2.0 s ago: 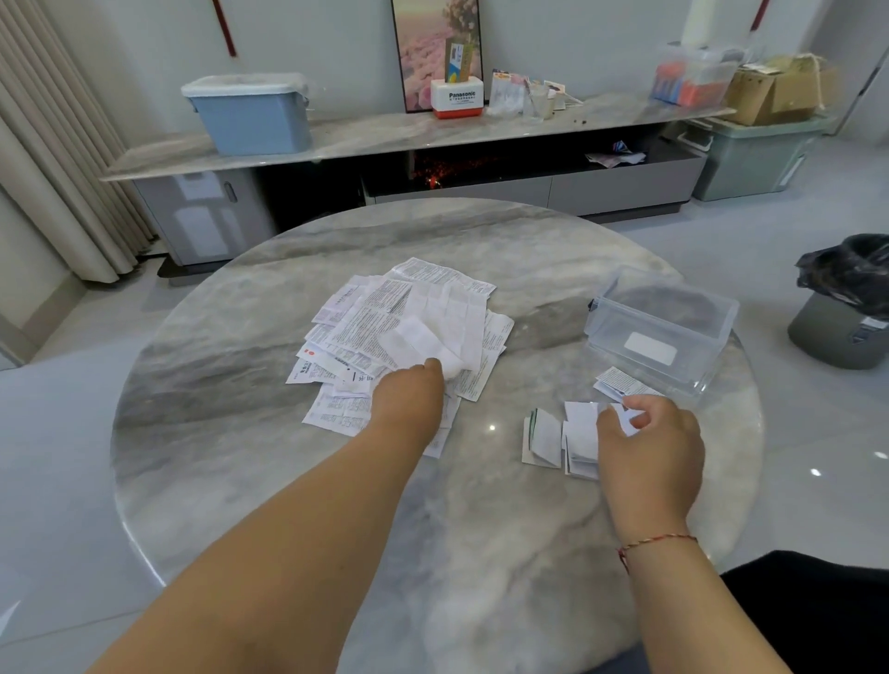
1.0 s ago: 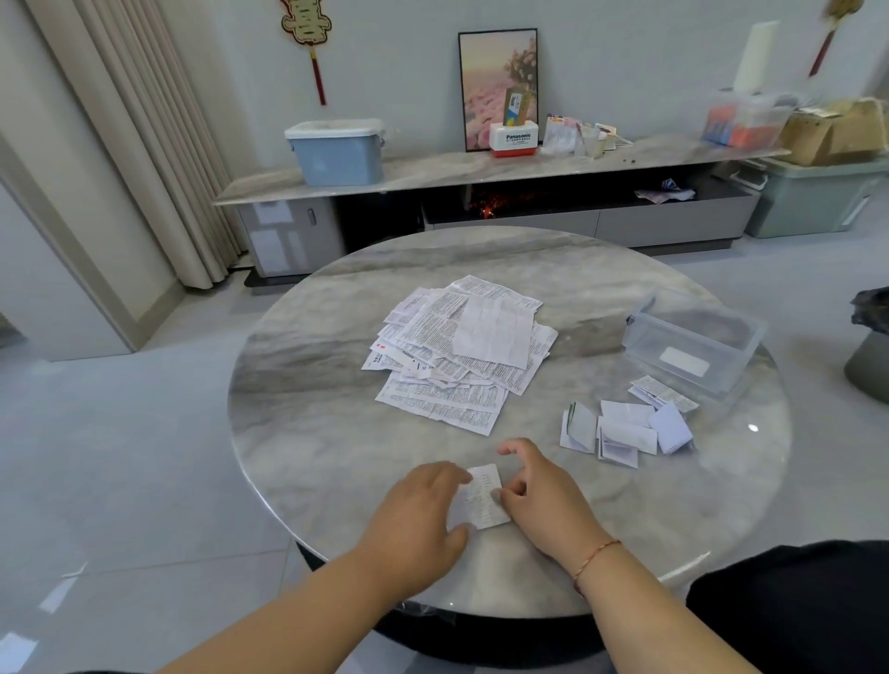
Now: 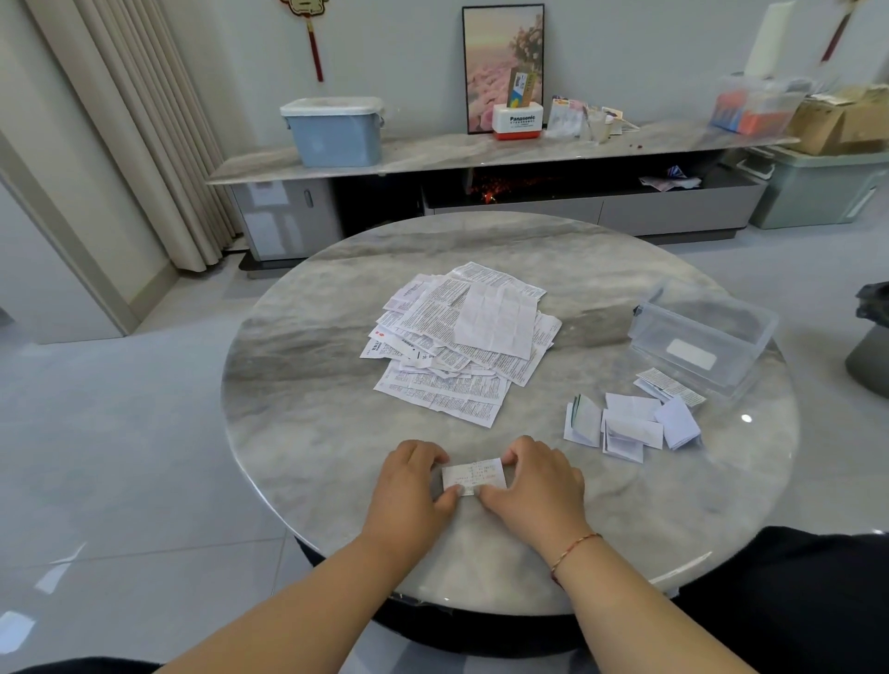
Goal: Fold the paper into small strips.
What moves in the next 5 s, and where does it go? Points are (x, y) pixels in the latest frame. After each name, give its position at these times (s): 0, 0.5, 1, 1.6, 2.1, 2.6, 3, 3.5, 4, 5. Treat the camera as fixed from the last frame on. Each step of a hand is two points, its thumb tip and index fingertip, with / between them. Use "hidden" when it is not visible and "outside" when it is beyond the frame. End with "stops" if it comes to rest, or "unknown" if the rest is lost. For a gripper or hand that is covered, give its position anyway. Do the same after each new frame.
small white printed slip: (472, 477) (460, 480) (494, 473) (589, 437) (595, 449) (601, 462) stops
thin white leaflet with dark logo: (497, 320) (497, 320) (497, 320) (497, 320) (500, 317) (469, 476) (476, 492) (482, 509) (478, 482) (472, 498)
left hand: (457, 486)/(447, 462) (434, 490)/(433, 470) (471, 484)/(468, 459) (484, 391)/(482, 371) (487, 364)/(484, 350) (440, 441)/(461, 439) (449, 550)/(461, 519) (464, 543)/(471, 521) (433, 517)/(431, 462) (461, 501)/(460, 485)
right hand: (478, 477)/(504, 457) (471, 509)/(456, 470) (494, 513)/(519, 472) (580, 465)/(598, 438) (551, 427)/(554, 417) (502, 474)/(507, 448) (506, 493)/(513, 464) (511, 521)/(512, 518) (490, 490)/(496, 444) (479, 496)/(491, 476)

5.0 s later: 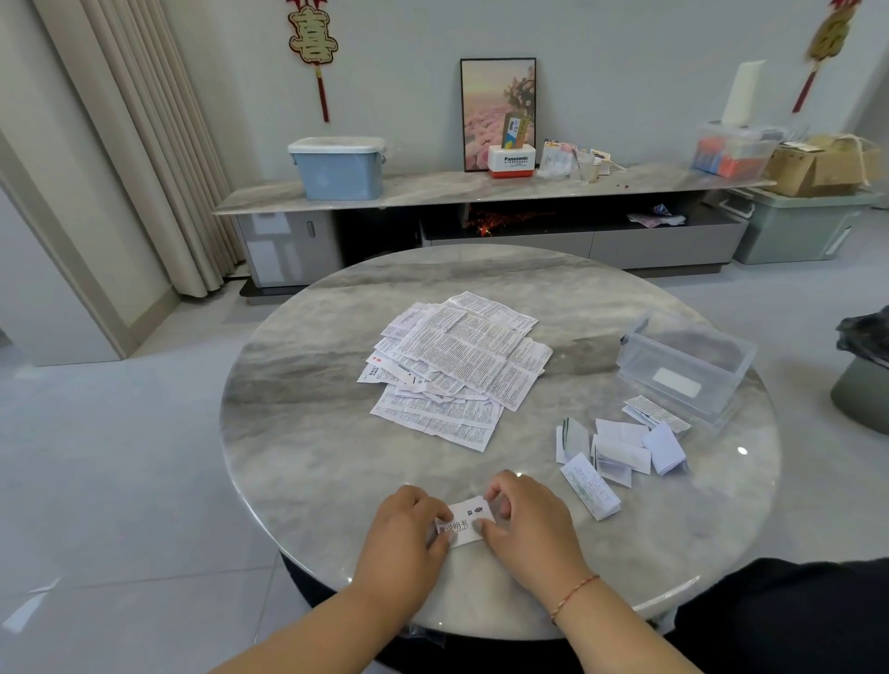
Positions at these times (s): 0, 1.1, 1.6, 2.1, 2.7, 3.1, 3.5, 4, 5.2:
thin white leaflet with dark logo: (465, 521) (470, 499) (506, 481) (618, 429) (633, 442) stops
large densely printed leaflet: (475, 354) (475, 354) (475, 354) (475, 354) (482, 348) (478, 468) (469, 479) (458, 491) (477, 504)
left hand: (454, 524)/(453, 508) (461, 509)/(476, 492) (494, 446)/(482, 465) (524, 399)/(514, 385) (465, 380)/(472, 378) (402, 473)/(412, 472) (405, 448)/(401, 441) (431, 602)/(445, 567) (453, 543)/(456, 545)
right hand: (472, 519)/(483, 499) (470, 492)/(462, 490) (529, 466)/(528, 480) (656, 431)/(644, 419) (607, 414)/(627, 391) (537, 514)/(513, 445) (514, 505)/(523, 484) (491, 511)/(521, 488) (511, 547)/(496, 480)

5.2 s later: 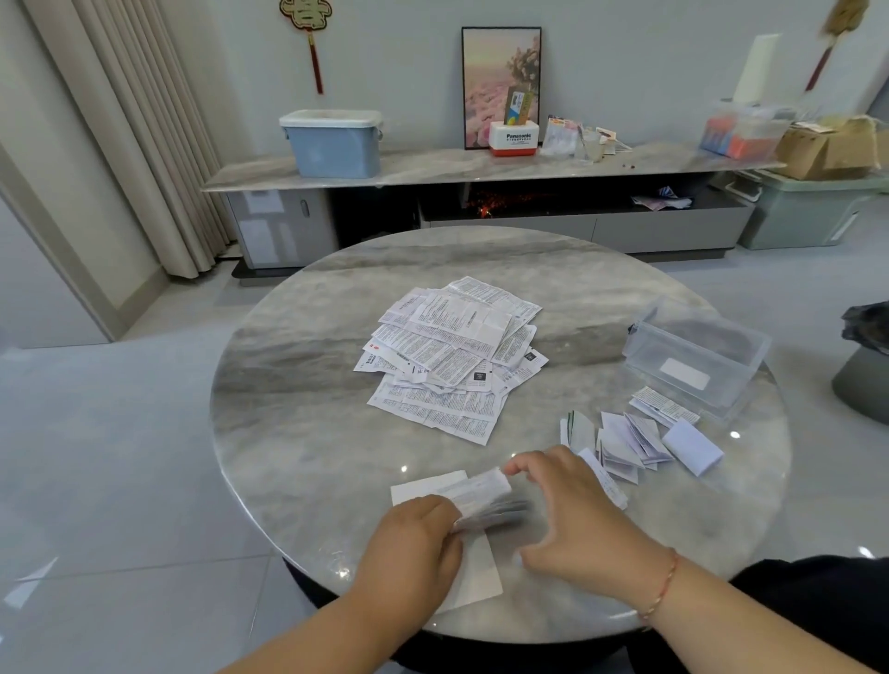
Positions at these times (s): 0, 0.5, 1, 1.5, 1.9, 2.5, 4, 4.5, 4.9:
large densely printed leaflet: (479, 503) (489, 511) (488, 522) (487, 521) (491, 487) (605, 413) (639, 437) stops
white leaflet with black stripe: (458, 549) (458, 549) (458, 549) (458, 549) (458, 549) (454, 550) (473, 509) (469, 522) (470, 516)
left hand: (454, 543)/(458, 544) (471, 546)/(476, 531) (473, 533)/(460, 541) (483, 520)/(470, 487) (466, 472)/(460, 492) (481, 491)/(470, 460) (449, 561)/(454, 515) (459, 555)/(451, 550) (465, 559)/(457, 534)
right hand: (516, 549)/(500, 479) (496, 510)/(513, 477) (488, 524)/(511, 524) (484, 529)/(490, 508) (492, 493)/(524, 500) (625, 418)/(634, 439) (490, 508)/(499, 478) (496, 547)/(496, 525) (484, 509)/(506, 522)

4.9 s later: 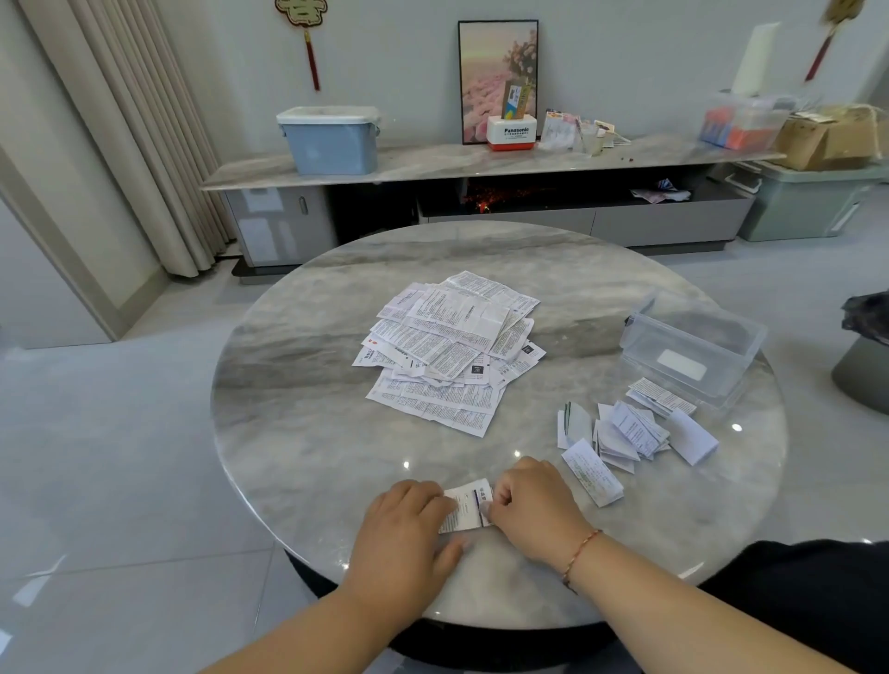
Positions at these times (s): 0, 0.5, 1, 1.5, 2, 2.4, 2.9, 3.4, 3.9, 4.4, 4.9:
white leaflet with black stripe: (467, 506) (480, 501) (591, 395) (638, 401) (638, 401) hidden hidden hidden hidden hidden hidden
white leaflet with barcode: (457, 315) (457, 315) (457, 315) (457, 315) (459, 311) (489, 424) (483, 518) (487, 488) (485, 508) (509, 508) (503, 517)
long white instruction sheet: hidden hidden hidden hidden (432, 305) (468, 381) (445, 462) (430, 484) (398, 471) stops
left hand: (462, 549)/(454, 524) (477, 475)/(467, 487) (454, 425)/(455, 443) (478, 346)/(466, 329) (458, 340)/(470, 340) (447, 453)/(447, 459) (383, 627)/(405, 606) (339, 613)/(365, 582) (465, 532)/(477, 527) (489, 554)/(495, 494) (476, 534)/(484, 521)
right hand: (481, 500)/(503, 512) (480, 483)/(477, 487) (631, 399)/(617, 403) (673, 353)/(673, 352) (616, 355)/(616, 349) (544, 465)/(534, 397) (497, 535)/(484, 480) (525, 499)/(511, 499) (510, 524)/(502, 521) (529, 524)/(532, 488) (523, 536)/(520, 529)

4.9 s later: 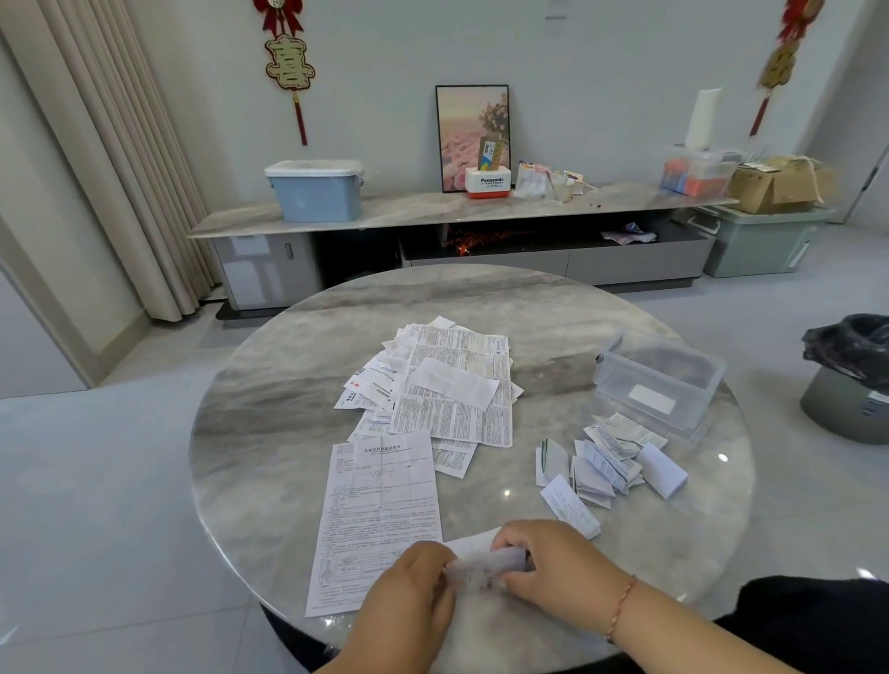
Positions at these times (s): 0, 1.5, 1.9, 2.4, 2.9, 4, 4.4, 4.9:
white leaflet with barcode: (482, 559) (456, 538) (480, 540) (470, 542) (624, 443) (624, 455) stops
long white instruction sheet: (376, 518) (376, 518) (376, 518) (376, 518) (387, 516) (416, 524) (436, 562) (448, 551)
left hand: (456, 578)/(463, 564) (449, 539)/(439, 520) (470, 520)/(467, 541) (456, 505)/(449, 530) (399, 596)/(402, 521) (381, 530)/(399, 538) (410, 542)/(421, 544) (453, 629)/(463, 609)
right hand: (503, 578)/(498, 570) (466, 549)/(463, 536) (483, 527)/(479, 535) (502, 513)/(499, 504) (638, 445)/(630, 450) (515, 528)/(494, 484) (479, 545)/(487, 540) (485, 543)/(501, 524)

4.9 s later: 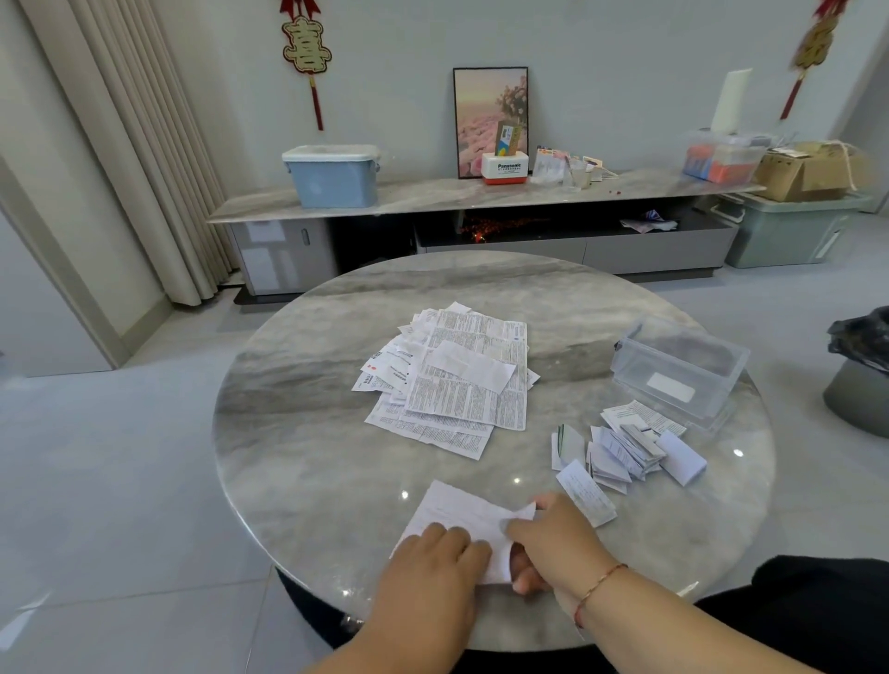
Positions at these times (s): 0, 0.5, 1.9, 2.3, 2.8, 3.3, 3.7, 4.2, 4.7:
long white instruction sheet: (465, 529) (478, 536) (468, 522) (469, 526) (494, 514) (548, 479) stops
small white rectangular slip: (471, 366) (471, 366) (471, 366) (471, 366) (471, 366) (474, 361) (475, 364) (481, 540) (477, 578)
left hand: (470, 604)/(479, 586) (444, 546)/(436, 540) (463, 540)/(444, 502) (449, 545)/(447, 503) (485, 545)/(477, 531) (520, 416)/(516, 388) (493, 393)/(487, 370) (449, 547)/(453, 538) (467, 635)/(477, 587)
right hand: (501, 523)/(516, 506) (501, 542)/(504, 527) (463, 539)/(492, 497) (495, 541)/(495, 486) (512, 552)/(489, 534) (505, 515)/(526, 531) (508, 531)/(525, 507) (510, 631)/(497, 550) (502, 604)/(491, 589)

